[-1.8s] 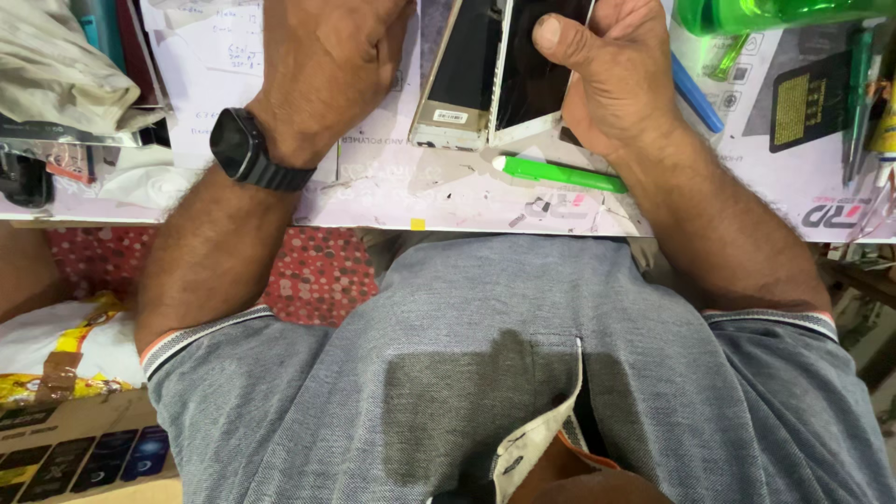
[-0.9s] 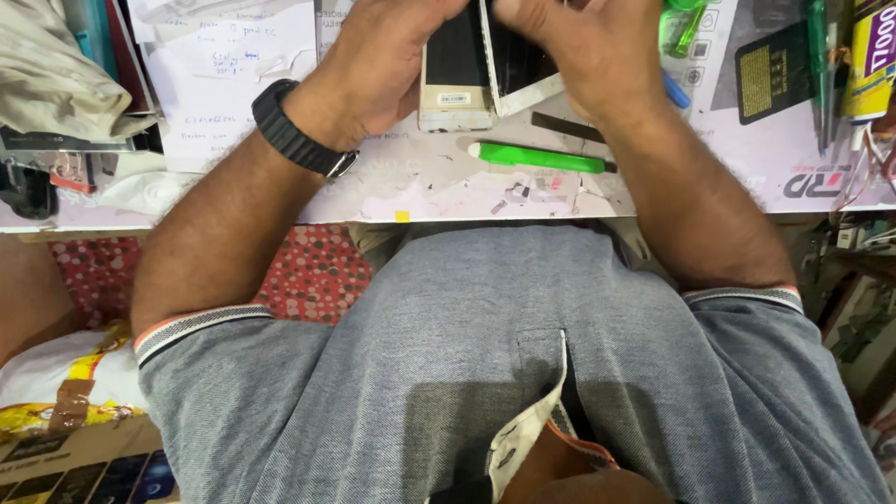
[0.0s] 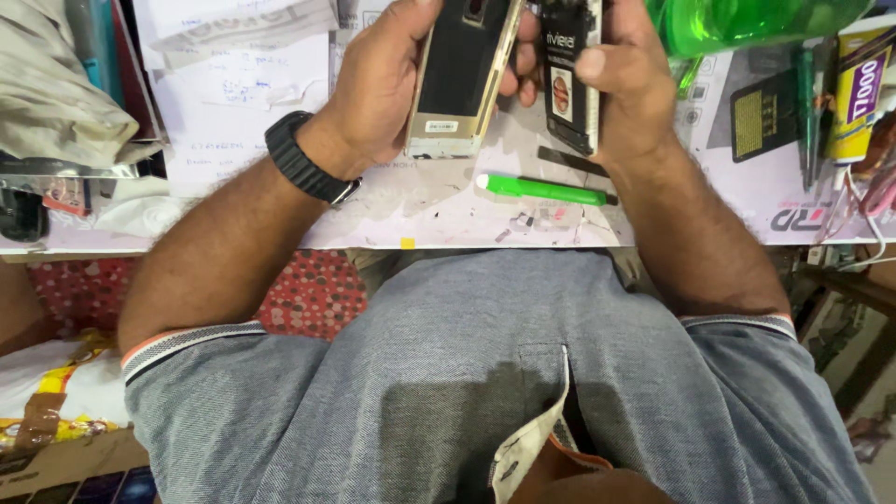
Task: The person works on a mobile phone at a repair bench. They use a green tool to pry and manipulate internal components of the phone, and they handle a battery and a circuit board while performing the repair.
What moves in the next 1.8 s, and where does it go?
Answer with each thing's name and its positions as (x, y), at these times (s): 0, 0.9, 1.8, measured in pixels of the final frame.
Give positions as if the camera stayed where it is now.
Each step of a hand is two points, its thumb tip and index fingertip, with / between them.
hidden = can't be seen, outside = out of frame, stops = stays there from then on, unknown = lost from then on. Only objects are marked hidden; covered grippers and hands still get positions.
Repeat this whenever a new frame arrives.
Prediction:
gold phone back cover: (459, 70) (464, 51) (461, 62)
opened phone with black Riviera battery: (571, 67) (600, 41) (604, 52)
left hand: outside/(517, 43) outside/(528, 12) outside/(522, 28)
right hand: (586, 56)/(551, 9) (673, 23)/(561, 10) (677, 33)/(568, 21)

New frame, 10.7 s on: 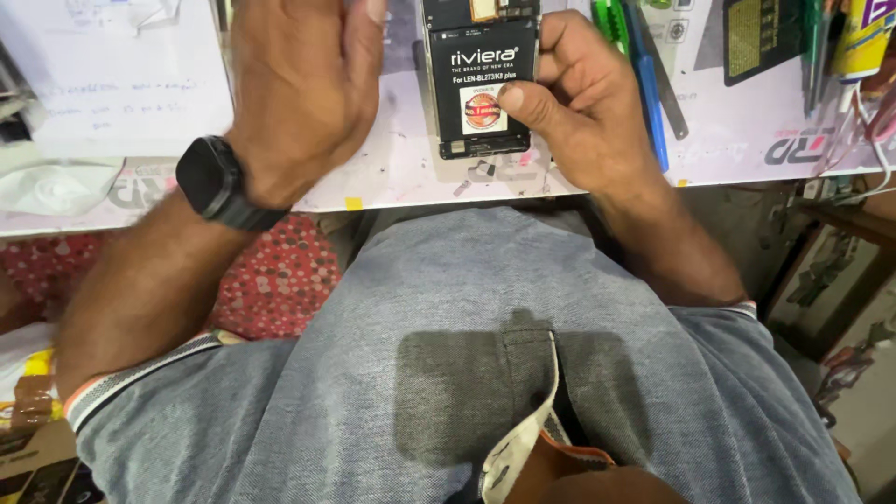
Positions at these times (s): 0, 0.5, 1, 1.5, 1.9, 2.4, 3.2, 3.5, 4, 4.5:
opened phone with black Riviera battery: (482, 59) (477, 55) (477, 61) (469, 69) (461, 71) (466, 73) (468, 77) (469, 75) (468, 79) (474, 81)
small square gold fingerprint sensor module: (484, 8) (483, 21) (487, 39) (478, 41) (482, 40) (486, 32) (478, 45) (479, 52) (477, 48) (482, 43)
right hand: (508, 89)/(507, 61) (492, 93)/(503, 56) (513, 50)/(519, 31) (511, 44)/(502, 47) (508, 38)/(502, 53) (521, 34)/(509, 53) (504, 49)/(503, 49) (513, 48)/(507, 59) (519, 65)/(516, 54) (525, 59)/(523, 53)

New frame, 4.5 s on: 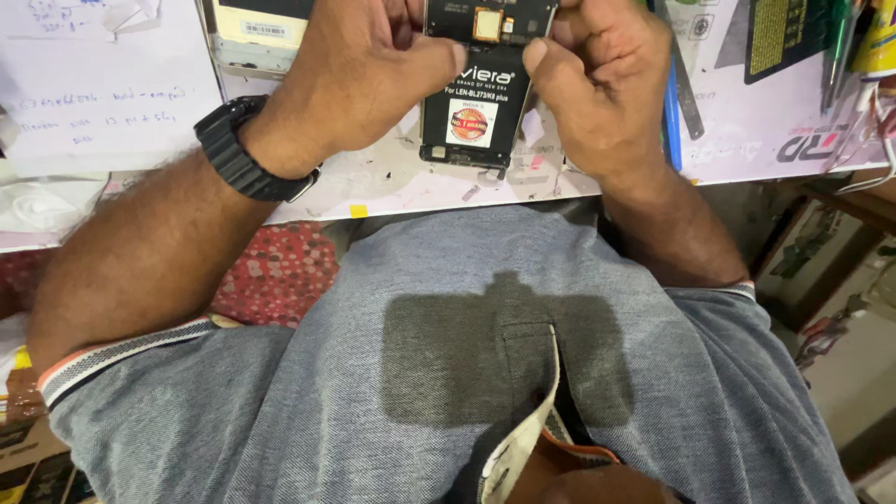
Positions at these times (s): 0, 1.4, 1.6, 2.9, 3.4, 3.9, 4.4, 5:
opened phone with black Riviera battery: (479, 67) (467, 54) (459, 56) (455, 51) stops
green utility knife: hidden (593, 53) (721, 95) (597, 104) (616, 74) outside outside outside
small square gold fingerprint sensor module: (487, 24) (474, 7) (465, 4) (455, 5) (455, 3) (455, 8) (465, 16) (454, 0)
left hand: (461, 46)/(443, 56) (459, 13)/(447, 27) (449, 21)/(449, 23) (452, 28)/(441, 38) (453, 25)/(447, 24) (451, 30)/(442, 24) (459, 34)/(444, 18) (447, 21)/(433, 39)
right hand: (536, 42)/(533, 35) (613, 90)/(627, 34) (663, 80)/(687, 61) (575, 94)/(609, 73) (602, 71)/(635, 45) (561, 21)/(553, 3) (514, 13)/(505, 15) outside/(569, 22)

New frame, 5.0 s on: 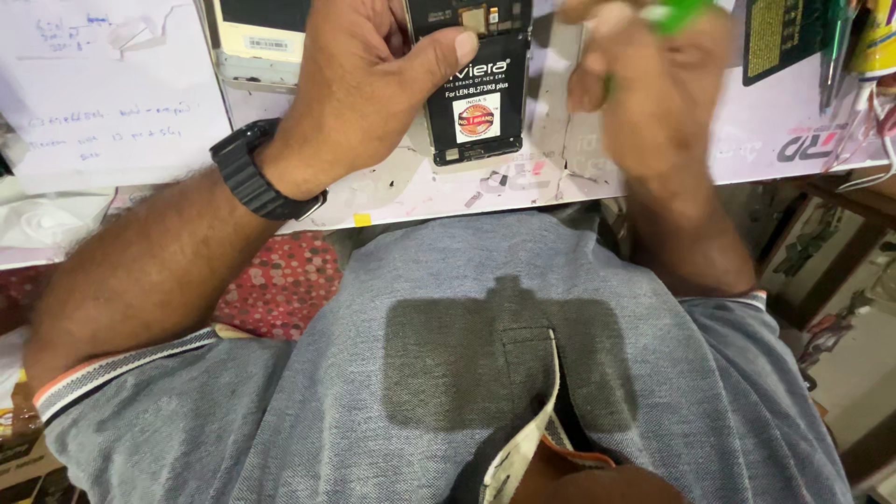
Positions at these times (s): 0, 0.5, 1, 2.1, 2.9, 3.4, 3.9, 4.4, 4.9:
opened phone with black Riviera battery: (473, 63) (471, 64) (472, 65) (475, 57) (475, 54) (477, 56) (474, 56) (479, 52) (490, 56)
green utility knife: (672, 14) (629, 110) (628, 98) (611, 102) (633, 48) (719, 74) (534, 44) (575, 6) outside
left hand: (467, 39)/(453, 55) (469, 38)/(462, 47) (467, 44)/(461, 51) (465, 41)/(460, 43) (463, 40)/(457, 44) (448, 47)/(440, 43) (453, 45)/(447, 41) (451, 48)/(457, 37) (470, 57)/outside
right hand: (613, 21)/(585, 43) (601, 96)/(623, 69) (601, 85)/(625, 63) (588, 88)/(612, 66) (634, 40)/(635, 30) (690, 43)/(667, 31) (522, 42)/outside outside outside

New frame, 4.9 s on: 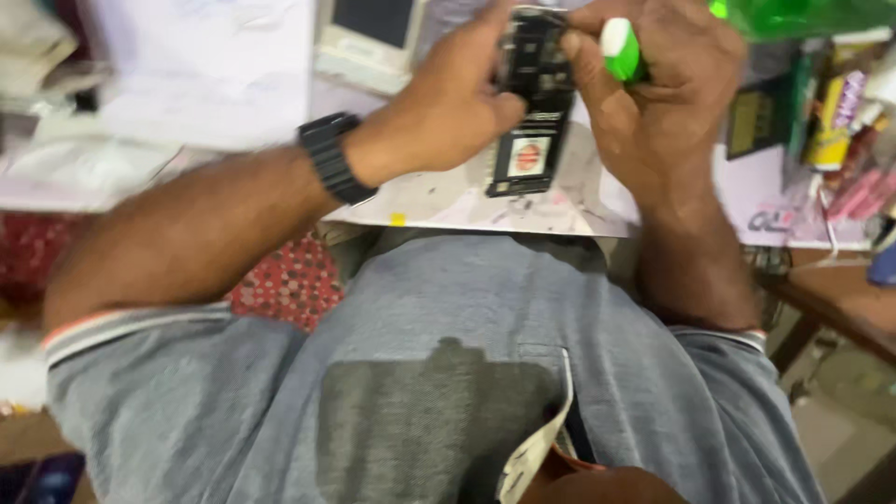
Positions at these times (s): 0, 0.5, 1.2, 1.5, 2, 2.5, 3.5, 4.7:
opened phone with black Riviera battery: (533, 101) (536, 132) (533, 107) (538, 108) (537, 100) (540, 101) (531, 101) (530, 106)
green utility knife: (622, 50) (495, 3) (700, 149) (697, 178) (696, 182) (694, 179) (692, 177) (695, 138)
left hand: (516, 100)/(547, 7) (552, 84)/(555, 77) (515, 99)/(502, 101) (517, 93)/(498, 101) (502, 103)/(524, 81) (501, 111)/(547, 60) (497, 92)/(491, 97) (501, 95)/(490, 109)
right hand: (576, 43)/(583, 30) (501, 18)/(513, 1) (649, 132)/(685, 115) (661, 154)/(690, 131) (658, 148)/(687, 135) (658, 147)/(686, 133) (652, 147)/(684, 129) (650, 134)/(668, 102)

